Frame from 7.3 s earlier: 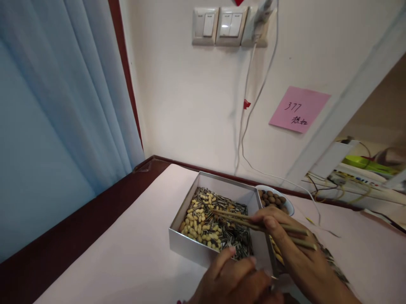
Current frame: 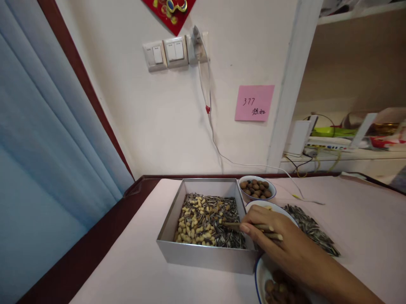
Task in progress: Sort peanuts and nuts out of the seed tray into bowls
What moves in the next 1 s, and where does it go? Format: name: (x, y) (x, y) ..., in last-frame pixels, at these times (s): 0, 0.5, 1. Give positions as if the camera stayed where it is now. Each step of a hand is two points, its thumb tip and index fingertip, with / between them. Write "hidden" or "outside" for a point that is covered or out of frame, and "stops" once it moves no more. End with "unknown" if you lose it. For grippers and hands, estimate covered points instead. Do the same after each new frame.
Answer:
pair of wooden chopsticks: (254, 229) (277, 217) (251, 218)
right hand: (242, 221)/(252, 240) (267, 209)/(269, 229) (243, 214)/(245, 229)

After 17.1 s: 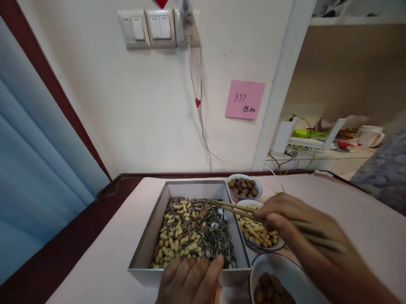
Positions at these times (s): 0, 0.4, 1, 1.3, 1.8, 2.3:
pair of wooden chopsticks: (273, 222) (236, 230) (235, 230) (234, 234) (274, 225) (235, 239)
right hand: (272, 218)/(264, 227) (226, 236)/(223, 238) (230, 227)/(232, 241) (226, 234)/(226, 244) (275, 220)/(266, 230) (230, 227)/(241, 251)

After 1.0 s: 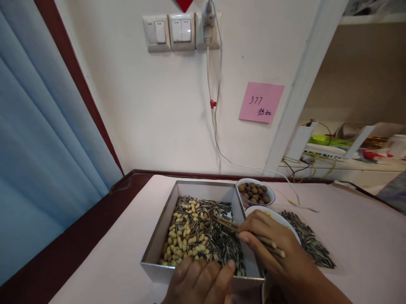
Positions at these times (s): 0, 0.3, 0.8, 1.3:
pair of wooden chopsticks: (249, 235) (247, 239) (295, 235) (250, 244)
right hand: (244, 231)/(245, 246) (238, 238)/(237, 248) (297, 229)/(285, 238) (245, 231)/(255, 258)

